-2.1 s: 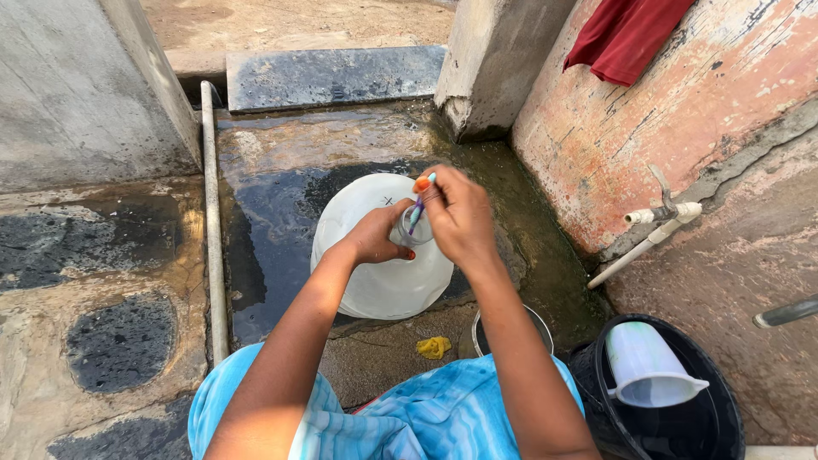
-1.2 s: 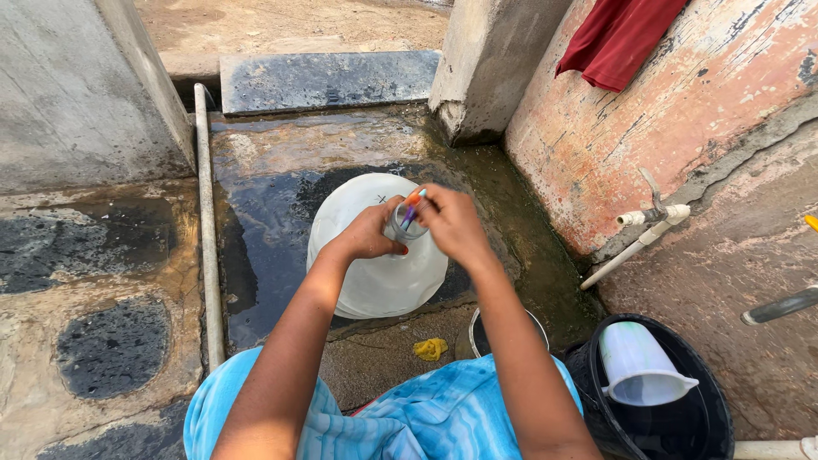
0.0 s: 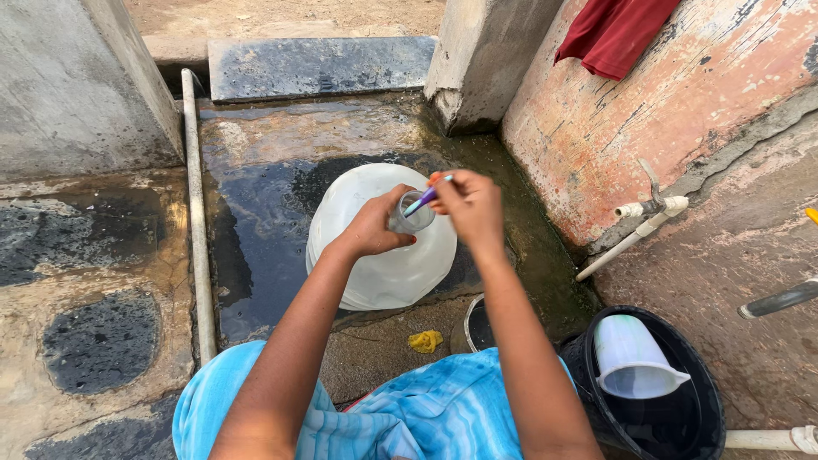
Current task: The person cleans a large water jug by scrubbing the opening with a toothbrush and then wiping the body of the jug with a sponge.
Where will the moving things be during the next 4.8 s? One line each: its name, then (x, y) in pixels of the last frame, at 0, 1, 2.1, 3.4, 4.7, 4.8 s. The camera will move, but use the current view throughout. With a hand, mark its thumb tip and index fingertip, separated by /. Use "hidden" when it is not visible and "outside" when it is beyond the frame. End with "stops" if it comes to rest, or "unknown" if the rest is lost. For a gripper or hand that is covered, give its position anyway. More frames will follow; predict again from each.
purple and teal toothbrush: (419, 203) (413, 205) (429, 191) (395, 217) (421, 205) (405, 208)
left hand: (413, 243)/(415, 197) (416, 242)/(416, 194) (406, 247)/(404, 203) (403, 254)/(404, 204) (396, 253)/(403, 214) (396, 253)/(404, 216)
right hand: (438, 177)/(431, 179) (436, 178)/(429, 180) (465, 163)/(453, 164) (404, 184)/(400, 190) (436, 180)/(434, 196) (411, 182)/(412, 196)

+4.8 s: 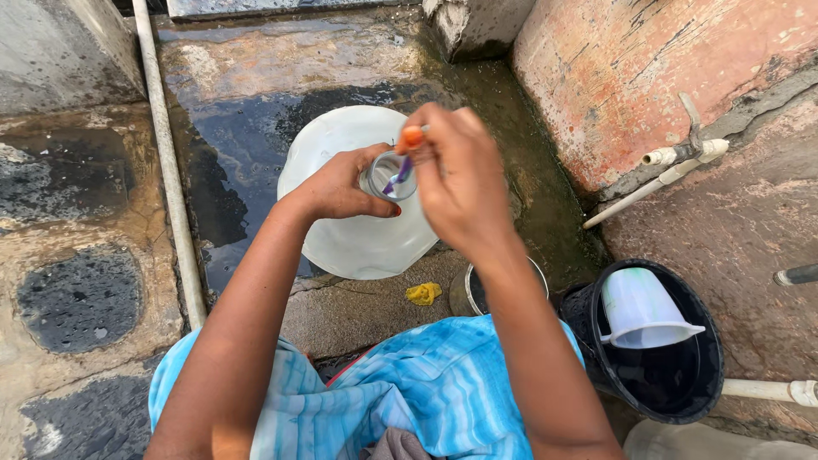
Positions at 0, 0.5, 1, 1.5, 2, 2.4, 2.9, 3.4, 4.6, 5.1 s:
purple and teal toothbrush: (404, 170) (411, 165) (404, 164) (386, 176) (392, 166) (428, 141) (439, 142) (442, 139) (392, 179) (393, 175)
left hand: (393, 216)/(401, 170) (392, 213)/(403, 170) (400, 208)/(397, 135) (390, 211)/(399, 151) (390, 208)/(403, 142) (389, 205)/(401, 151) (387, 209)/(403, 159) (389, 211)/(403, 160) (383, 208)/(401, 163) (379, 209)/(406, 156)
right hand: (412, 136)/(413, 153) (423, 133)/(421, 142) (411, 140)/(412, 144) (388, 151)/(393, 148) (398, 133)/(396, 135) (456, 115)/(446, 118) (485, 101)/(469, 112) (488, 90)/(469, 105) (391, 149)/(393, 145) (398, 136)/(402, 138)

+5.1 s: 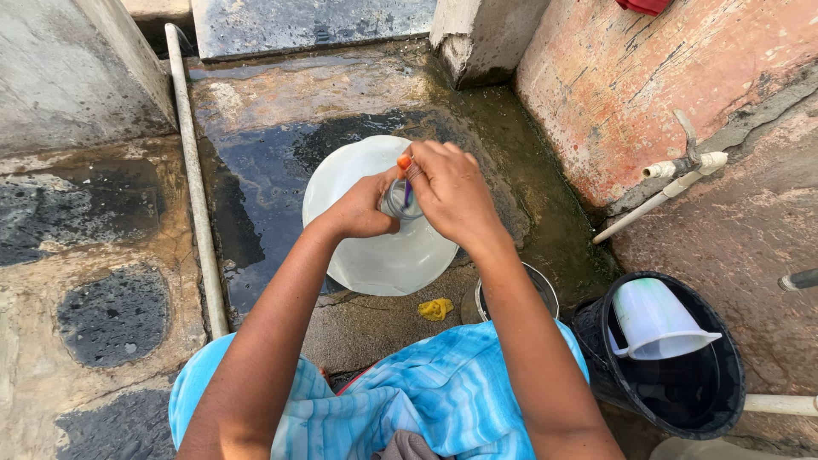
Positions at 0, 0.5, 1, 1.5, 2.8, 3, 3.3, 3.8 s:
purple and teal toothbrush: (406, 194) (412, 198) (399, 199) (410, 199) (400, 202) (434, 185) (394, 202) (397, 203)
left hand: (394, 227)/(419, 177) (396, 228)/(417, 186) (389, 227)/(411, 197) (403, 238)/(415, 180) (397, 237)/(410, 173) (389, 236)/(407, 185) (388, 237)/(406, 174) (386, 239)/(405, 181)
right hand: (410, 160)/(414, 161) (414, 164)/(411, 160) (400, 170)/(399, 178) (412, 161)/(410, 173) (405, 172)/(400, 171) (466, 154)/(456, 168) (398, 167)/(395, 166) (393, 166)/(394, 167)

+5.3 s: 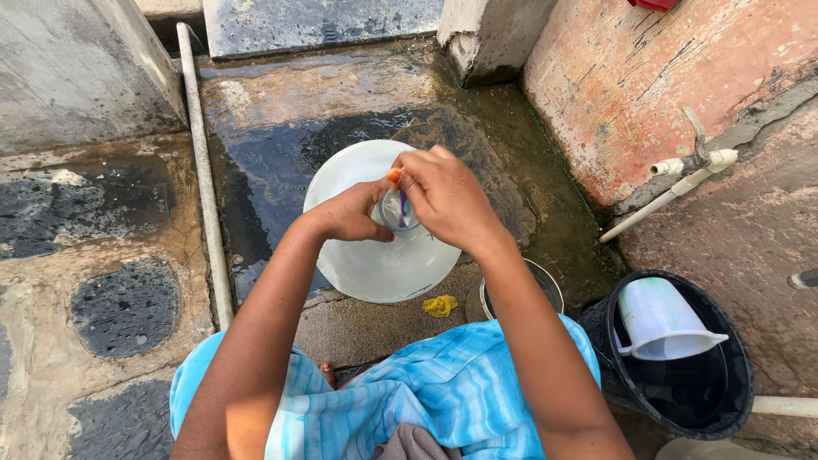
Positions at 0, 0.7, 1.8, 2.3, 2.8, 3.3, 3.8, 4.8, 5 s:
large translucent water jug: (385, 222) (382, 222) (386, 215) (385, 209) (387, 214) (401, 223) (398, 211) (380, 209) (377, 211)
purple and teal toothbrush: (403, 206) (412, 201) (418, 185) (417, 179) (415, 183) (427, 210) (424, 187) (413, 187) (421, 193)
left hand: (389, 243)/(409, 192) (384, 241)/(409, 195) (410, 230)/(416, 167) (413, 217)/(401, 160) (415, 229)/(412, 175) (424, 247)/(430, 195) (439, 217)/(411, 162) (389, 234)/(409, 184) (389, 233)/(412, 184)
right hand: (399, 172)/(398, 174) (415, 174)/(420, 178) (440, 146)/(427, 163) (441, 149)/(426, 162) (437, 163)/(429, 165) (426, 184)/(424, 179) (438, 149)/(430, 158) (425, 151)/(419, 158) (442, 179)/(435, 178)

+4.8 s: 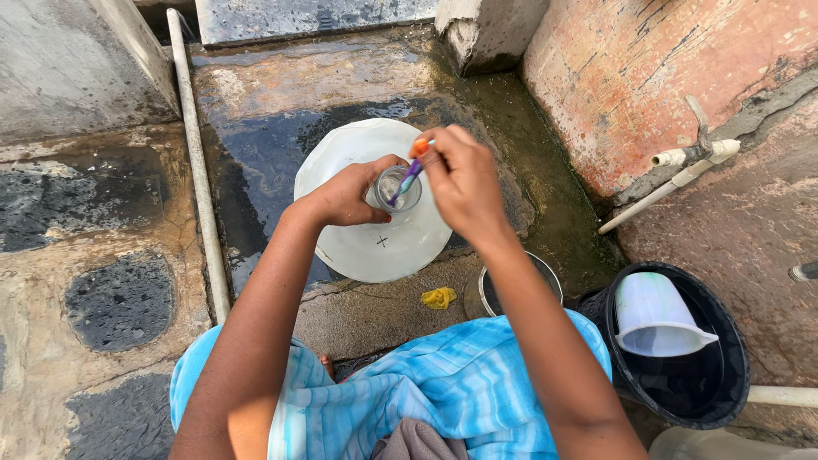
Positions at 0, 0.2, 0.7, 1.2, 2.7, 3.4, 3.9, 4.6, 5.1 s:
purple and teal toothbrush: (409, 178) (417, 184) (416, 189) (417, 190) (402, 189) (395, 178) (407, 166) (407, 196) (410, 175)
left hand: (385, 226)/(405, 175) (385, 225)/(408, 175) (383, 223)/(405, 175) (384, 227)/(407, 178) (384, 222)/(403, 174) (403, 213)/(397, 149) (385, 232)/(395, 159) (372, 229)/(402, 173) (373, 217)/(391, 162)
right hand: (421, 141)/(414, 147) (438, 169)/(432, 167) (437, 179)/(433, 175) (441, 174)/(434, 170) (417, 178)/(409, 172) (402, 165)/(399, 158) (425, 138)/(419, 148) (409, 178)/(408, 170) (437, 146)/(424, 151)

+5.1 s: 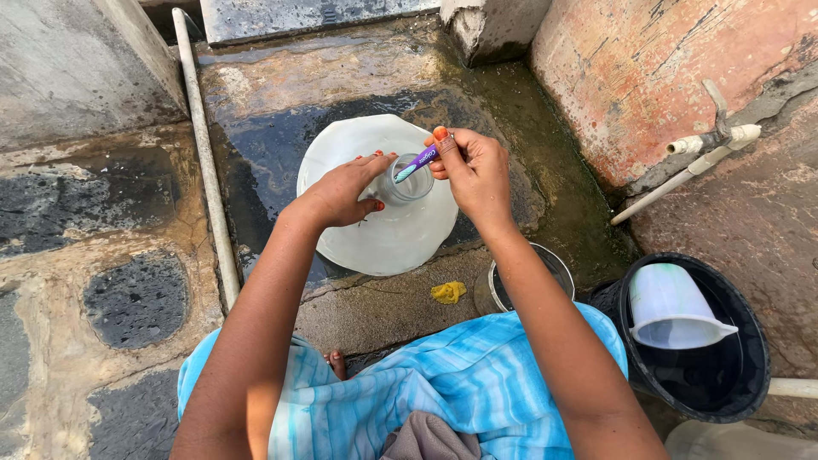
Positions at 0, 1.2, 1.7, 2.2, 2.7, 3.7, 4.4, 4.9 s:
purple and teal toothbrush: (414, 166) (405, 175) (408, 188) (409, 167) (405, 188) (439, 158) (423, 170) (417, 176)
left hand: (378, 209)/(396, 154) (409, 218)/(409, 154) (411, 223)/(410, 177) (404, 212)/(398, 159) (410, 219)/(416, 167) (407, 217)/(409, 165) (406, 217)/(416, 149) (414, 215)/(413, 158)
right hand: (441, 136)/(428, 141) (415, 148)/(410, 151) (408, 167)/(407, 161) (436, 137)/(423, 150) (407, 169)/(411, 169) (478, 118)/(462, 134) (430, 136)/(423, 142) (425, 145)/(419, 154)

